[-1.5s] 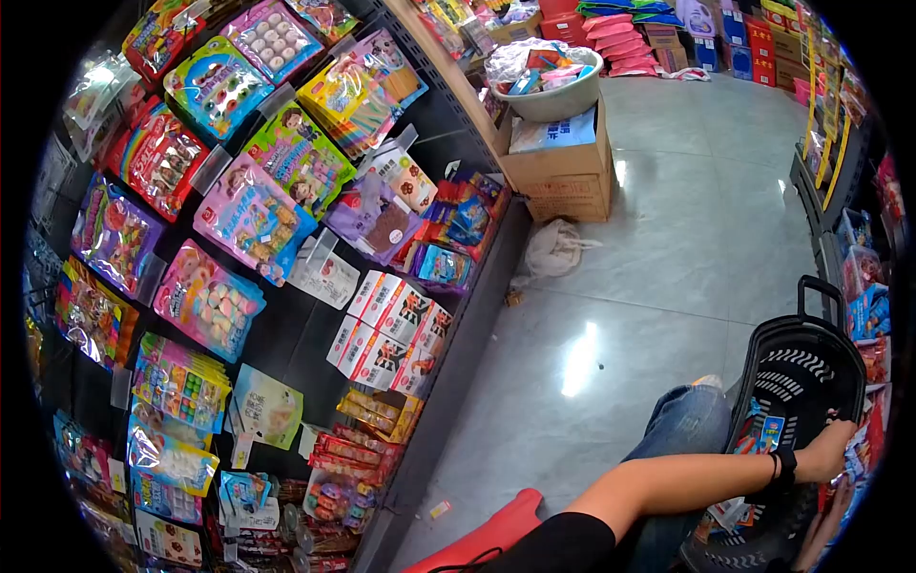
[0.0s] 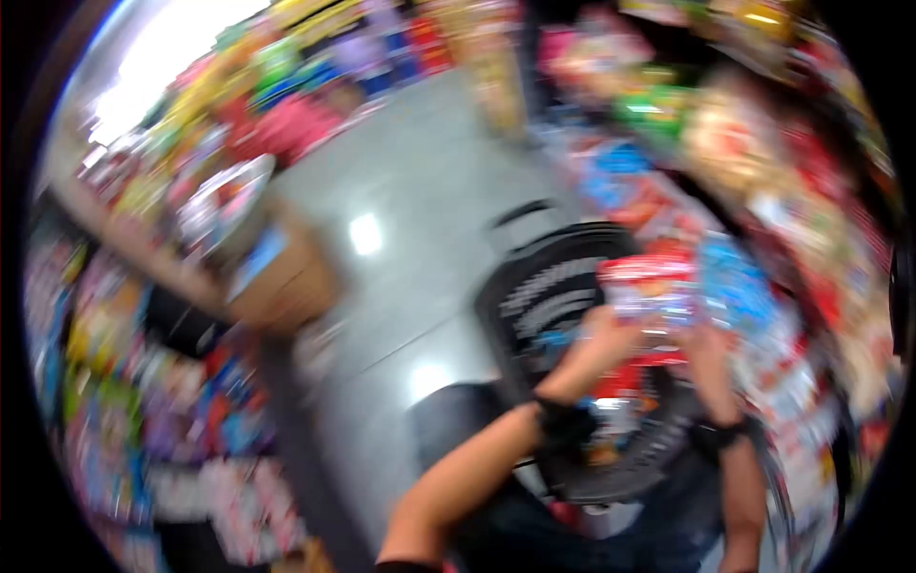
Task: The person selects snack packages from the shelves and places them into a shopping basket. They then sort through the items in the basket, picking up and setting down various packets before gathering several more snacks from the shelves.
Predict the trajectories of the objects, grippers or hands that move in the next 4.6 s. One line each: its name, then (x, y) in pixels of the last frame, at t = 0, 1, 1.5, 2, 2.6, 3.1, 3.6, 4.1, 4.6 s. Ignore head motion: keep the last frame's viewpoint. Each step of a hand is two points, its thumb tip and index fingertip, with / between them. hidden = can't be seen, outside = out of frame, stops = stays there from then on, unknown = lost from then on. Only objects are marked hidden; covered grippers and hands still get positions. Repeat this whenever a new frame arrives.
red candy packet with blue lettering: (651, 301) (662, 301) (672, 298) (647, 314) hidden hidden hidden (589, 331) (652, 318)
left hand: (657, 313)/(661, 317) (640, 308)/(633, 312) (640, 311)/(633, 311) (619, 310)/(596, 287) (651, 335)/(650, 315) (621, 336)/(620, 324) (624, 322)/(625, 305) (557, 353)/(564, 345) (640, 312)/(640, 299)
right hand: (684, 332)/(677, 333) (688, 327)/(685, 337) (702, 335)/(700, 321) (667, 340)/(677, 358) (615, 400)/(624, 404) (628, 383)/(635, 384) (652, 336)/(652, 330) (633, 360)/(633, 348) (674, 348)/(663, 354)

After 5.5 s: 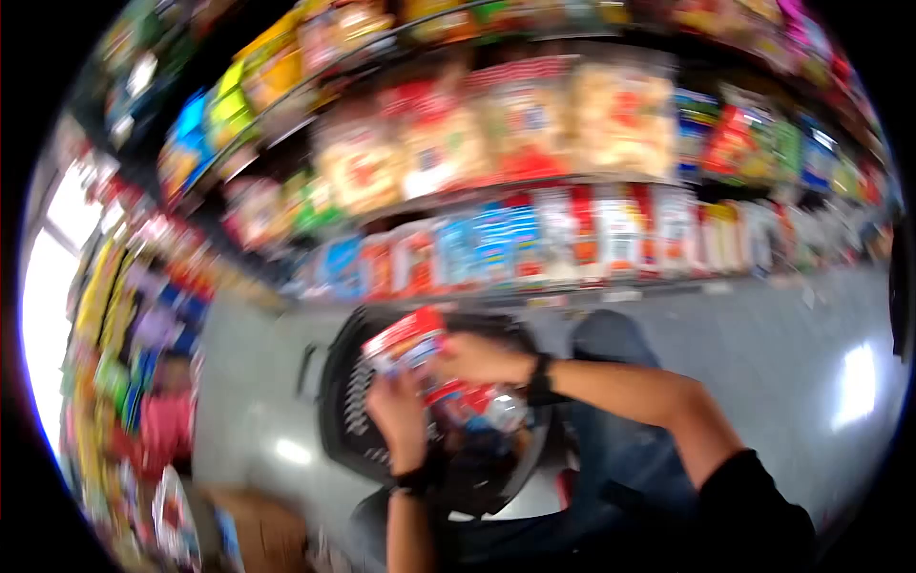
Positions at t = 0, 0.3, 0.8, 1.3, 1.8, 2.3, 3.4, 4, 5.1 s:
black plastic shopping basket: (429, 413) (429, 413) (429, 413) (429, 413) (429, 413) (429, 413) (340, 410) stops
red candy packet with blue lettering: (408, 348) (362, 369) (328, 370) (302, 461) (277, 514) (275, 519) outside outside outside
left hand: (404, 369)/(402, 381) (390, 369)/(395, 389) (380, 366)/(389, 382) (359, 429)/(363, 426) (339, 472)/(322, 458) (320, 484)/(308, 476) (262, 560)/(255, 554) (259, 523)/(239, 516) (247, 528)/(217, 535)
right hand: (431, 370)/(428, 373) (415, 368)/(431, 371) (400, 361)/(405, 364) (392, 413)/(396, 410) (359, 440)/(357, 433) (339, 434)/(337, 429) (364, 501)/(355, 484) (383, 493)/(367, 482) (379, 495)/(371, 480)

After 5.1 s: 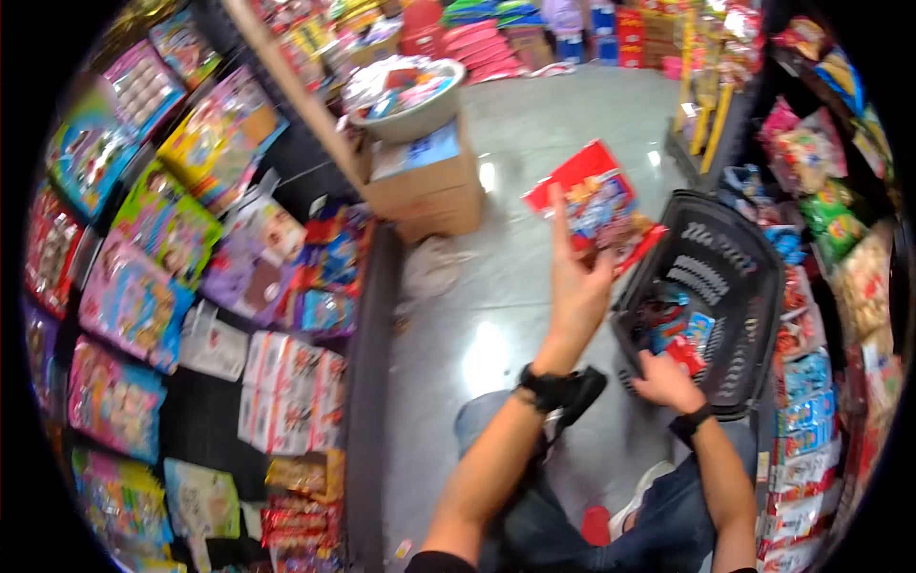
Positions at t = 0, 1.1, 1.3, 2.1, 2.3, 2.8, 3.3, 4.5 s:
black plastic shopping basket: (698, 307) (683, 296) (677, 293) (643, 295) (644, 296) (653, 295) (706, 298) (728, 390)
red candy packet with blue lettering: (595, 209) (373, 291) (340, 280) (319, 307) (320, 311) (327, 301) (337, 311) (337, 311)
red and white gummy pouch with clear window: (681, 354) (681, 354) (681, 354) (681, 354) (681, 354) (681, 354) (681, 354) (663, 417)
left hand: (615, 251)/(559, 185) (382, 296)/(366, 284) (351, 285)/(333, 278) (338, 313)/(333, 300) (338, 317)/(336, 303) (349, 325)/(340, 303) (481, 299)/(491, 266) (705, 364)/(714, 346)
right hand: (639, 382)/(649, 365) (633, 376)/(641, 356) (633, 377)/(639, 349) (632, 375)/(634, 345) (633, 376)/(635, 345) (633, 373)/(638, 346) (648, 377)/(650, 364) (649, 402)/(654, 402)

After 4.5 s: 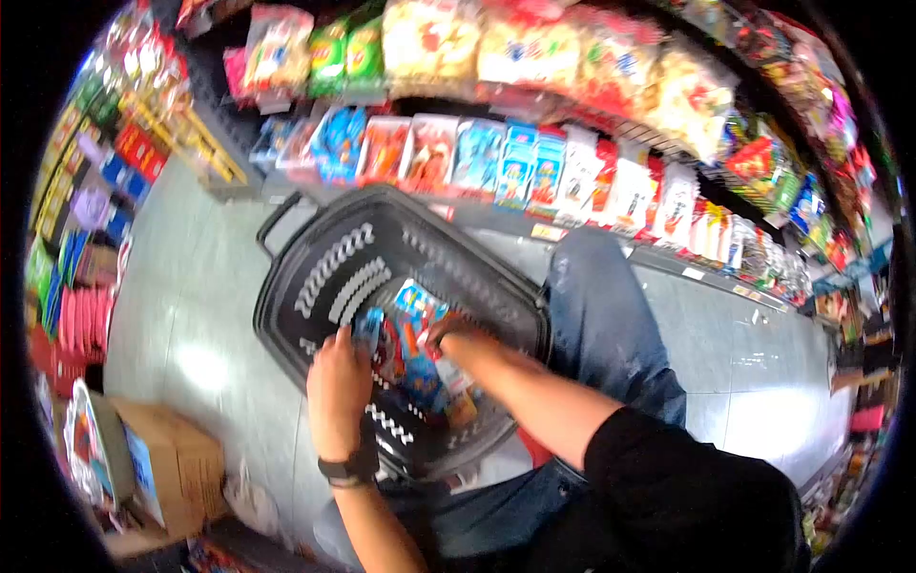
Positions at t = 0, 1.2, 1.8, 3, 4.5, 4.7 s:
black plastic shopping basket: (404, 329) (367, 338) stops
red and white gummy pouch with clear window: (441, 351) (378, 279) (387, 298) (349, 270) (351, 296) (342, 308)
left hand: (360, 353)/(347, 330) (392, 309)/(374, 297) (354, 309)/(378, 300) (375, 320)/(382, 315) (348, 353)/(329, 323) (335, 365)/(319, 343)
right hand: (414, 372)/(419, 361) (423, 233)/(397, 258) (399, 318)/(393, 309) (397, 300)/(409, 313) (408, 300)/(396, 277) (392, 320)/(380, 300)

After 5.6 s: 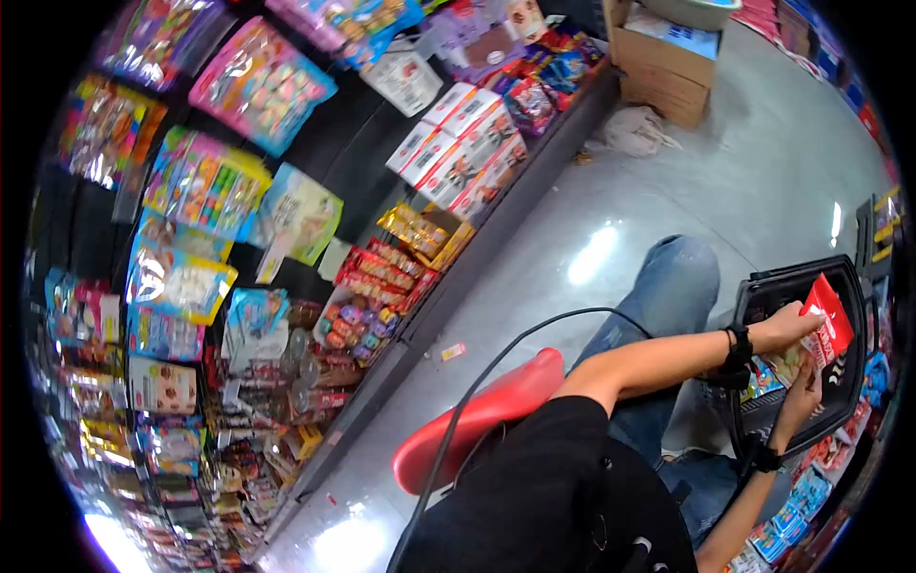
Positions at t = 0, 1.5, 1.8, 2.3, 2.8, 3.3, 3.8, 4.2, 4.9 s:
red and white gummy pouch with clear window: (819, 327) (762, 353) (762, 350) (764, 350) (759, 352) (761, 358) stops
left hand: (822, 323)/(823, 325) (741, 387)/(744, 360) (738, 375)/(737, 343) (741, 379)/(743, 356) (735, 382)/(735, 362) (743, 383)/(747, 362) stops
right hand: (810, 360)/(805, 352) (807, 346)/(785, 332) (781, 345)/(780, 331) (780, 342)/(782, 335) (782, 339)/(781, 337) (764, 354)/(767, 340) (770, 347)/(769, 359) (771, 349)/(775, 354) (777, 347)/(778, 345)

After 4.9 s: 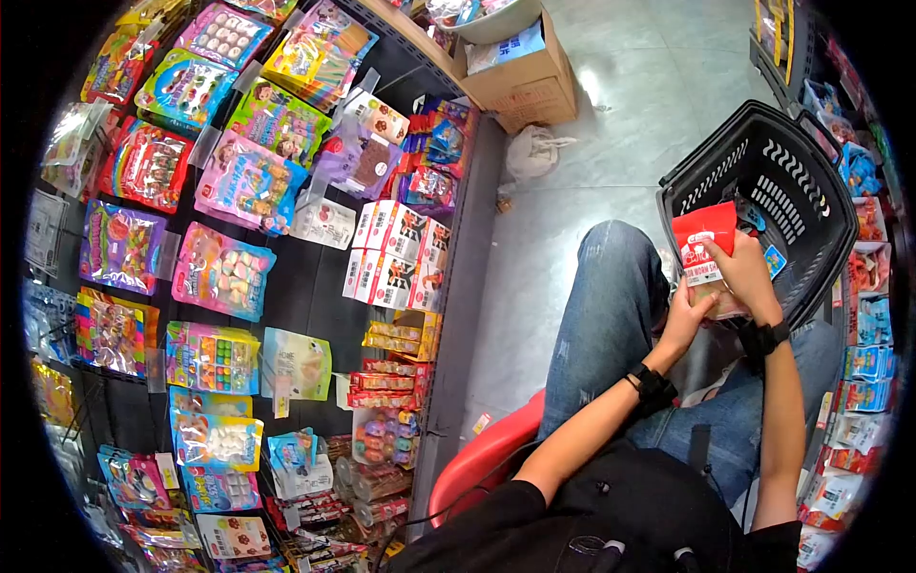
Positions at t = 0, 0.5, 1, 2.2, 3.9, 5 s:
black plastic shopping basket: (759, 212) (759, 212) (759, 212) (733, 279) hidden (735, 239)
red and white gummy pouch with clear window: (710, 258) (714, 258) (721, 255) (386, 498) (395, 496) (405, 493)
left hand: (715, 292)/(708, 271) (720, 295)/(709, 270) (709, 300)/(704, 280) (404, 512)/(403, 505) (410, 511)/(412, 505) (408, 507)/(415, 496)
right hand: (708, 239)/(713, 236) (720, 228)/(735, 200) (762, 213)/(746, 207) (691, 277)/(694, 257) (708, 312)/(709, 304) (718, 281)/(725, 266)

